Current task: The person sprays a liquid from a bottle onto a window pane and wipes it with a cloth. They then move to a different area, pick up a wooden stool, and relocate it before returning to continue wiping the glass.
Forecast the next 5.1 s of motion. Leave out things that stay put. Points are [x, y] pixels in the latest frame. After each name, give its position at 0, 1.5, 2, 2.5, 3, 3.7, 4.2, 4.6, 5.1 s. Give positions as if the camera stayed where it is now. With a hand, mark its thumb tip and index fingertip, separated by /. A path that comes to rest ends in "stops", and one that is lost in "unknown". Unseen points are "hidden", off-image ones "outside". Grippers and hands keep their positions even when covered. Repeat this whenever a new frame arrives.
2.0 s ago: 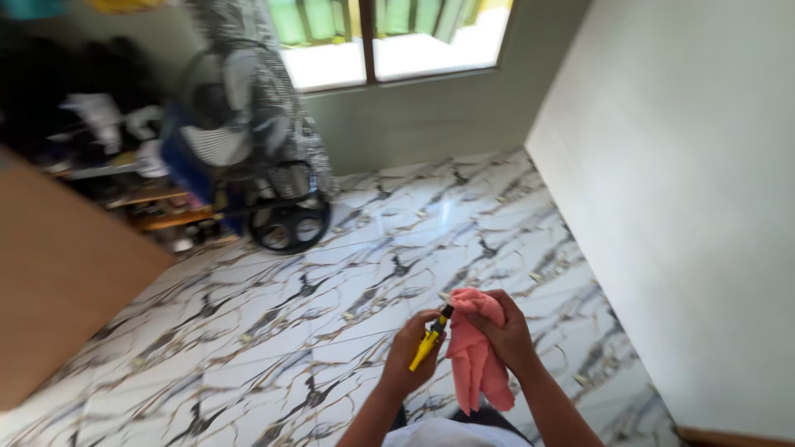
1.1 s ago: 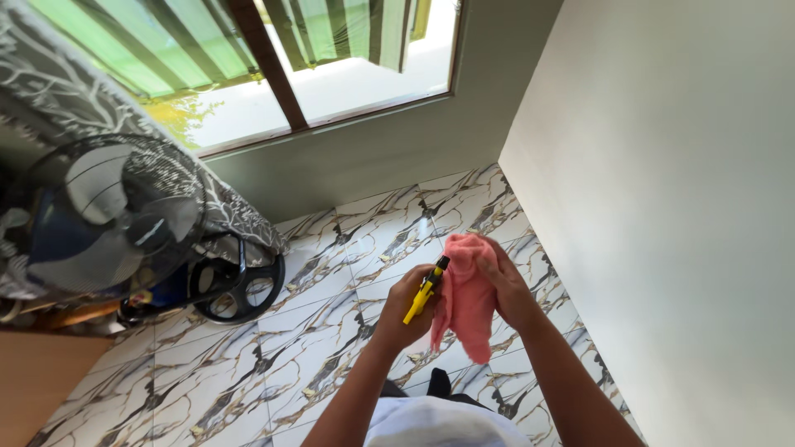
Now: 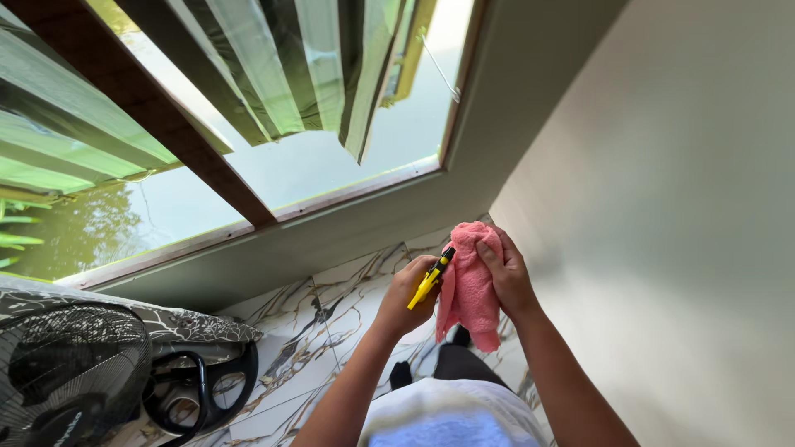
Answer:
spray bottle with yellow trigger head: [425, 288] [407, 113] [357, 113] [322, 94] [322, 106] [327, 116] [331, 103] [333, 110] [341, 123]
pink cloth: [471, 283] [432, 83] outside outside outside outside outside outside [379, 67]
left hand: [440, 285]/[441, 263] [422, 89]/[416, 72] [369, 87]/[356, 68] [331, 62]/[324, 50] [332, 75]/[326, 62] [339, 88]/[335, 76] [341, 71]/[336, 61] [344, 79]/[339, 68] [357, 102]/[345, 76]
right hand: [482, 242]/[473, 229] [438, 88]/[421, 50] outside outside outside outside outside outside [383, 29]/[355, 34]

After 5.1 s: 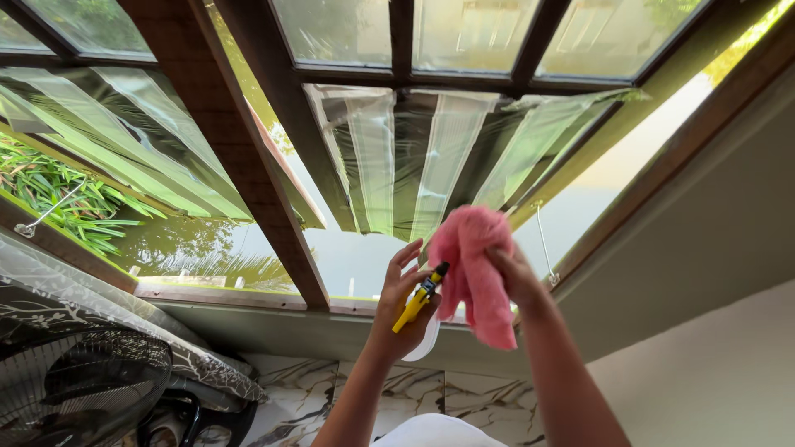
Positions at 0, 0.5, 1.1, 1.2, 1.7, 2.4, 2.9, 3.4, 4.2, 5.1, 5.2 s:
spray bottle with yellow trigger head: [412, 313] [421, 336] [411, 337] [410, 338] [413, 339] [425, 344] [433, 338] [430, 340] [422, 328] [407, 320] [403, 319]
pink cloth: [475, 271] [487, 314] [478, 297] [478, 299] [468, 308] [470, 319] [488, 280] [493, 304] [488, 353] [463, 341] [459, 340]
left hand: [438, 296]/[436, 271] [448, 324]/[444, 300] [433, 325]/[433, 306] [433, 327]/[433, 306] [440, 326]/[436, 307] [452, 331]/[451, 311] [464, 322]/[462, 302] [458, 325]/[458, 305] [448, 315]/[449, 299] [434, 306]/[431, 292] [428, 306]/[427, 290]
right hand: [491, 244]/[463, 228] [489, 270]/[474, 256] [502, 281]/[495, 270] [499, 284]/[491, 274] [479, 295]/[472, 278] [484, 293]/[477, 284] [503, 269]/[498, 260] [507, 276]/[504, 262] [486, 309]/[473, 299] [462, 297]/[451, 285] [457, 297]/[449, 286]

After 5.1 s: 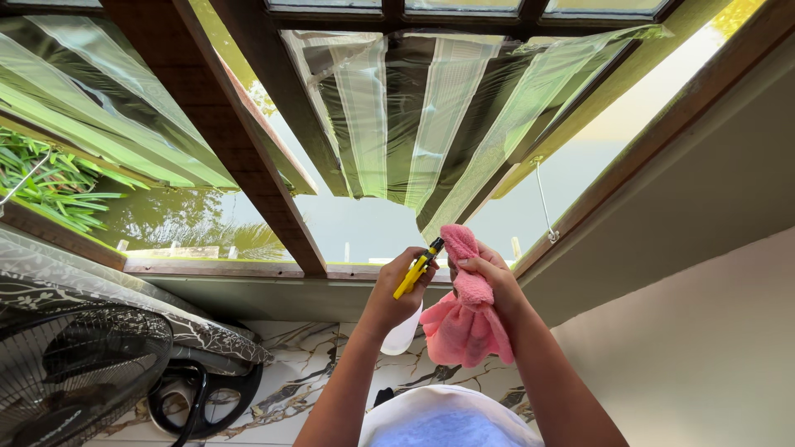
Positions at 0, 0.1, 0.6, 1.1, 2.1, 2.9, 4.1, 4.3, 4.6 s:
spray bottle with yellow trigger head: [407, 287] [404, 286] [370, 296] [379, 218] [384, 210] [333, 209] [348, 169] [351, 172] [353, 174]
pink cloth: [466, 304] [461, 304] [464, 220] [461, 138] [453, 142] [455, 100] [441, 93] stops
left hand: [435, 271]/[432, 258] [429, 272]/[427, 255] [395, 278]/[398, 265] [407, 209]/[407, 187] [411, 204]/[419, 180] [352, 178]/[354, 165] [369, 137]/[376, 126] [373, 141]/[380, 132] [377, 141]/[386, 132]
right hand: [463, 261]/[452, 249] [459, 261]/[449, 250] [472, 182]/[469, 166] [467, 82]/[472, 84] [462, 83]/[476, 70] [455, 32]/outside [429, 18]/outside [428, 17]/outside [422, 11]/outside

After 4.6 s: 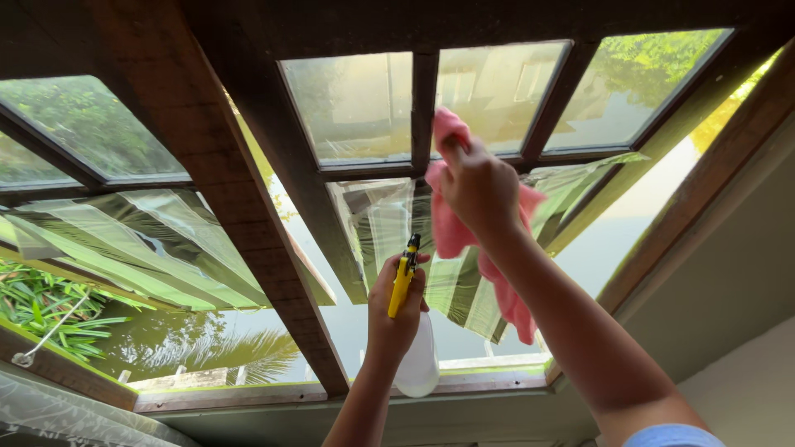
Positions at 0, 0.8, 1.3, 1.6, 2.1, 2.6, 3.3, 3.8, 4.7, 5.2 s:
spray bottle with yellow trigger head: [401, 300] [407, 286] [409, 289] [413, 297] [419, 306] [413, 311] [417, 316] [409, 315] [402, 319] [409, 302]
pink cloth: [467, 219] [472, 201] [470, 200] [491, 197] [499, 206] [494, 224] [473, 251] [461, 248] [516, 229] [523, 217]
left hand: [421, 270]/[426, 260] [428, 254]/[432, 244] [430, 257]/[435, 247] [434, 263]/[438, 254] [440, 274]/[445, 266] [433, 280]/[438, 270] [436, 285]/[441, 277] [429, 285]/[433, 275] [422, 287]/[426, 280] [430, 275]/[433, 266]
right hand: [446, 163]/[446, 141] [461, 131]/[467, 106] [459, 132]/[464, 112] [509, 118]/[520, 98] [515, 135]/[527, 108] [506, 160]/[522, 135] [461, 184]/[494, 168] [456, 194]/[469, 178] [458, 206]/[466, 181] [466, 173]/[476, 152]

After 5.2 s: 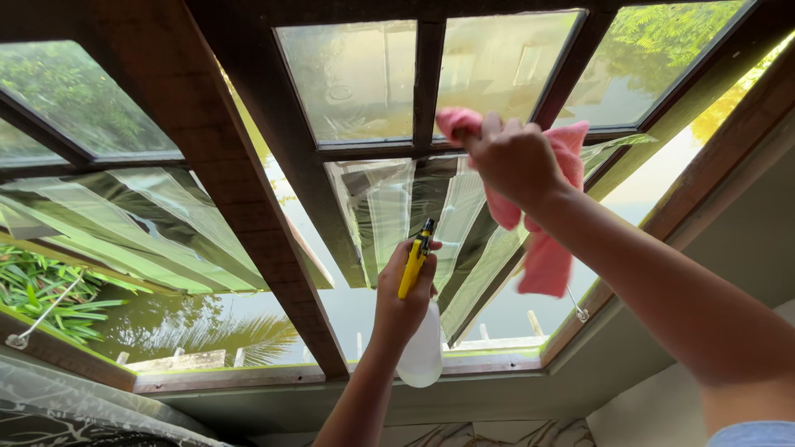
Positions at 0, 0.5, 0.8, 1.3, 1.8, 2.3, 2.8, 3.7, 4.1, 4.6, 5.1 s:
spray bottle with yellow trigger head: [411, 284] [411, 229] [418, 219] [415, 214] [415, 213] [416, 213] [417, 213] [419, 215] [419, 216] [418, 217] [416, 267]
pink cloth: [528, 199] [527, 209] [505, 224] [505, 218] [482, 209] [477, 209] [477, 186] [489, 229] [475, 245] [471, 252] [501, 278]
left hand: [433, 257]/[435, 248] [437, 211]/[427, 193] [442, 199]/[433, 180] [430, 194]/[422, 183] [427, 190]/[420, 175] [428, 187]/[418, 168] [427, 187]/[419, 172] [427, 190]/[421, 174] [427, 190]/[420, 175] [428, 192]/[422, 176] [434, 237]/[426, 223]
right hand: [471, 154]/[482, 131] [469, 162]/[480, 138] [474, 164]/[487, 144] [494, 152]/[508, 135] [474, 135]/[483, 115] [451, 139]/[467, 113] [463, 102]/[472, 70] [501, 157]/[515, 144] [486, 163]/[501, 154] [461, 187]/[471, 166] [524, 208]/[541, 203]

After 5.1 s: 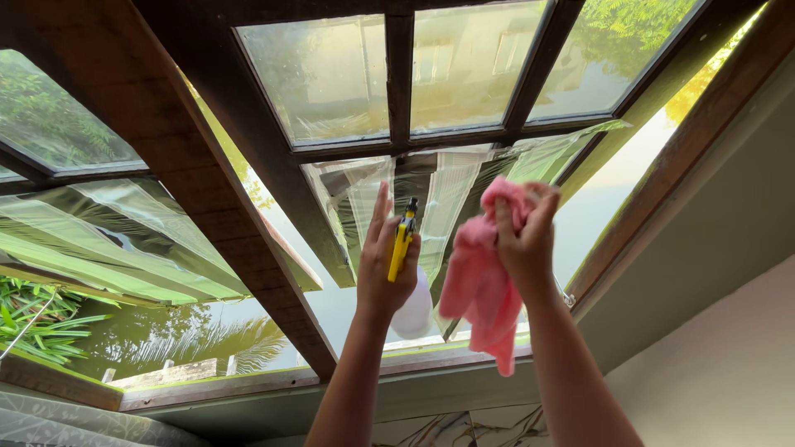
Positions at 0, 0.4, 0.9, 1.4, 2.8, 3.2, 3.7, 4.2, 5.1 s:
spray bottle with yellow trigger head: [399, 264] [402, 291] [396, 293] [389, 268] [382, 275] [380, 282] [380, 282] [382, 283] [402, 282]
pink cloth: [484, 271] [507, 170] [478, 202] [465, 206] [449, 199] [449, 190] [447, 206] [446, 167] [489, 169]
left hand: [415, 234]/[407, 219] [419, 261]/[410, 244] [411, 265]/[403, 247] [404, 233]/[396, 217] [397, 243]/[391, 230] [396, 248]/[388, 235] [395, 248]/[389, 237] [399, 252]/[395, 239] [421, 250]/[418, 243]
right hand: [503, 199]/[519, 193] [495, 121]/[514, 93] [449, 147]/[449, 137] [456, 137]/[455, 126] [423, 139]/[418, 110] [424, 142]/[417, 99] [420, 155]/[413, 119] [435, 81]/[419, 37] [517, 78]/[539, 17]

